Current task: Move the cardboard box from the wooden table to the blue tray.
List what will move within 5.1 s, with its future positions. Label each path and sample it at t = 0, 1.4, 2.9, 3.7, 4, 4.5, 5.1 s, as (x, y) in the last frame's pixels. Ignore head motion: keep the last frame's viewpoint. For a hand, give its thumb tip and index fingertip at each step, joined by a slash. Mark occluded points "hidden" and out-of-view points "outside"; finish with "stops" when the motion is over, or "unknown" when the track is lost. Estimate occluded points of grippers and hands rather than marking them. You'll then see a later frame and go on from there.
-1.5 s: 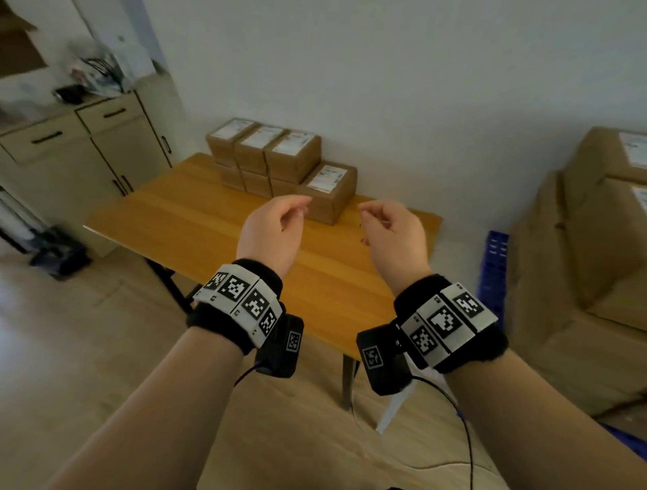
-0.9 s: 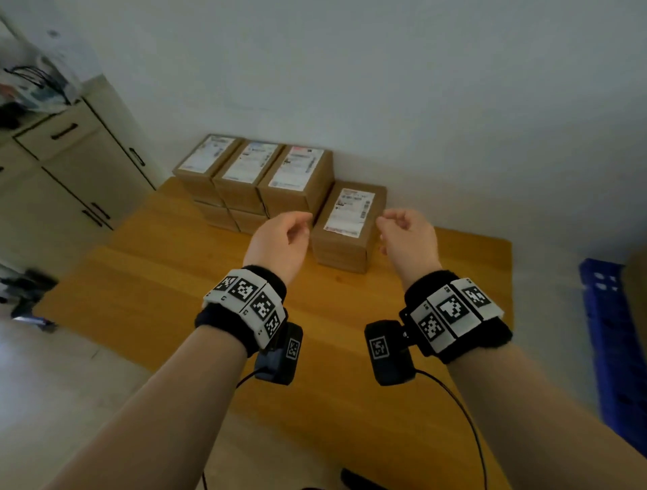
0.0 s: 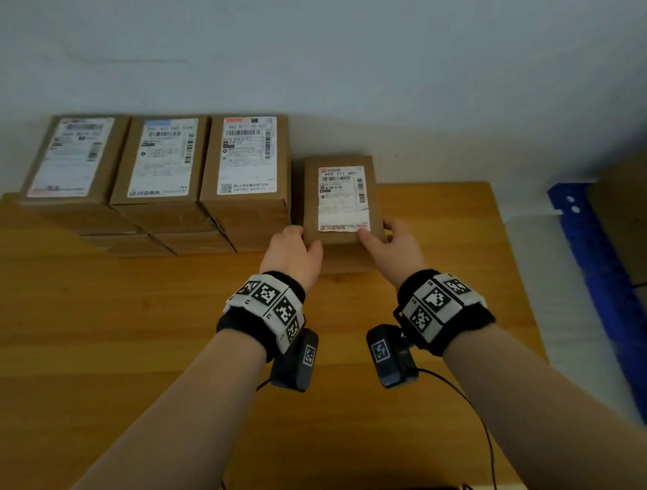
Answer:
cardboard box with red-edged white label: (342, 210) hidden outside outside outside outside outside

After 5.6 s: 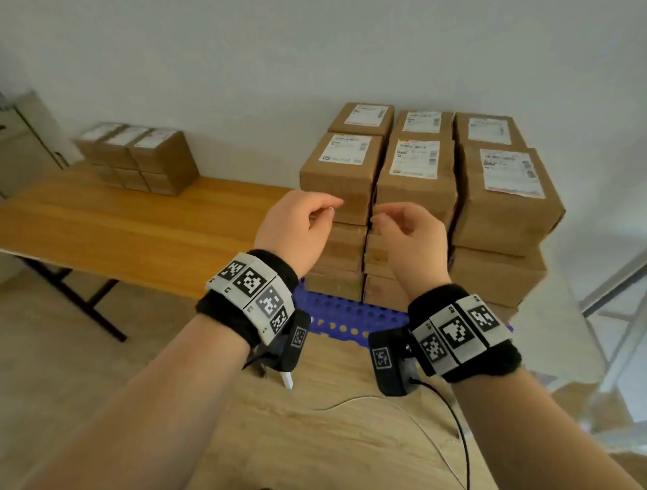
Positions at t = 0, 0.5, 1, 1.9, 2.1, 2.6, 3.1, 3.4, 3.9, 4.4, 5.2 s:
cardboard box with orange-marked white label: (160, 150) (160, 150) (160, 150) (160, 150) (167, 148) (171, 134) (213, 99) (240, 70) (325, 54) (365, 86) (364, 89)
left hand: (331, 205)/(346, 197) (79, 173)/(102, 167) (72, 141)/(88, 137) (136, 136)/(143, 135) (136, 137)/(143, 136) (139, 126)/(146, 124) (182, 100)/(182, 83) (207, 71)/(207, 47) (298, 41)/(303, 21) (346, 75)/(352, 69) (346, 77)/(354, 70)
right hand: (384, 214)/(376, 206) (155, 183)/(148, 178) (121, 135)/(115, 131) (153, 138)/(177, 145) (154, 143)/(169, 150) (161, 131)/(174, 135) (210, 93)/(220, 95) (242, 64)/(258, 71) (340, 37)/(339, 54) (379, 77)/(378, 84) (382, 78)/(381, 86)

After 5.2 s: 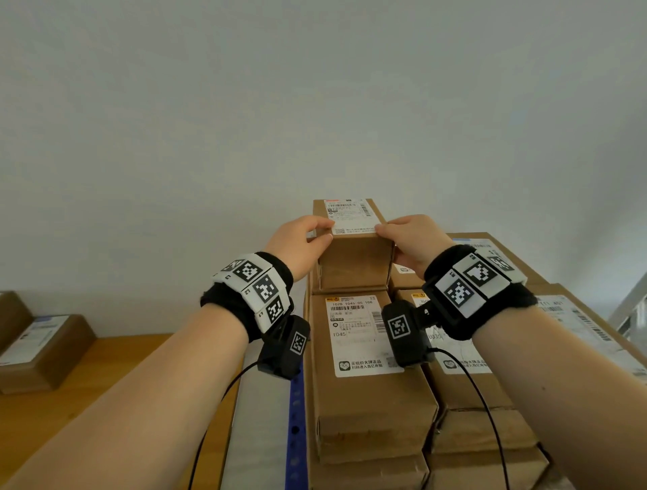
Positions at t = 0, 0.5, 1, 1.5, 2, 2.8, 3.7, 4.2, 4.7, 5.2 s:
cardboard box with blue-marked white label: (10, 318) (10, 318) (10, 318) (10, 318) (10, 318) (10, 318) (10, 318) (11, 324) (36, 310) (105, 288)
left hand: (330, 231)/(333, 219) (330, 234)/(336, 220) (333, 232)/(334, 216) (330, 228)/(327, 208) (220, 254)/(225, 225) outside outside outside outside outside
right hand: (374, 227)/(372, 233) (375, 229)/(384, 224) (380, 225)/(391, 222) (375, 214)/(389, 201) (271, 233)/(278, 210) outside outside outside outside (27, 316)/(71, 286)

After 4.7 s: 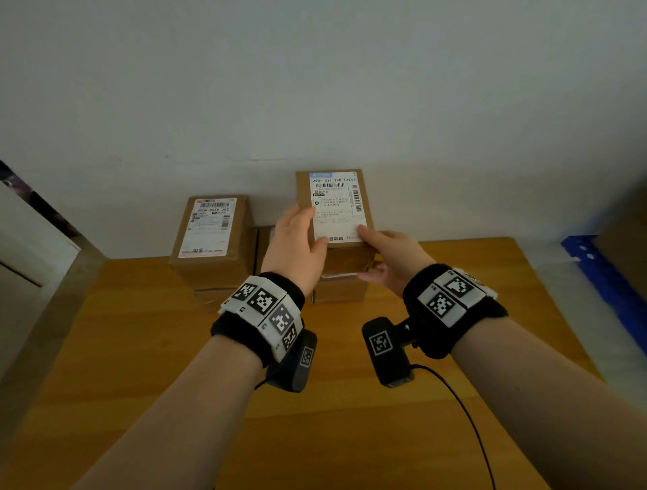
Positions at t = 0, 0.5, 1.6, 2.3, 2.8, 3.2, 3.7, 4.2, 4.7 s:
cardboard box with blue-marked white label: (336, 217) (564, 204) outside outside outside outside outside outside outside
left hand: (323, 232)/(315, 202) (629, 256)/(613, 207) unknown
right hand: (355, 232)/(358, 237) outside unknown

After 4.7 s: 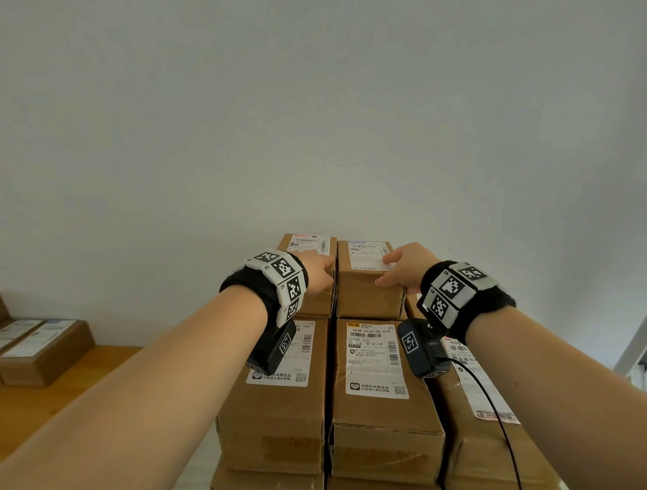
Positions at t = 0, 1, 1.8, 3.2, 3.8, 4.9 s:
left hand: (329, 277)/(325, 270) (328, 257)/(329, 249) (147, 390)/(177, 370) outside outside outside
right hand: (378, 278)/(387, 265) (355, 263)/(352, 254) (216, 380)/(195, 380) outside outside outside/(3, 291)

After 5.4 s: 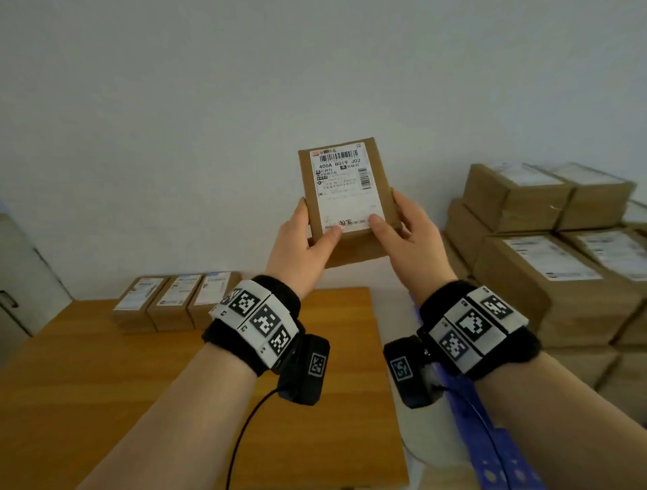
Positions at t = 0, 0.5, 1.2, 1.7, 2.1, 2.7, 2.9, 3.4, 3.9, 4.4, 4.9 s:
cardboard box with white barcode label: (347, 199) (550, 183) outside outside outside outside outside outside outside outside outside
left hand: (339, 224)/(328, 193) (522, 200)/(506, 155) outside outside/(625, 174) (636, 174)/(615, 177) (621, 178)/(605, 183) (619, 177)/(601, 183) (617, 182)/(596, 185) (625, 184)/(605, 190) outside/(625, 173) outside
right hand: (371, 216)/(381, 187) (527, 242)/(572, 170) outside outside outside outside outside/(646, 158) outside/(638, 169) outside/(638, 166) outside/(646, 157) outside

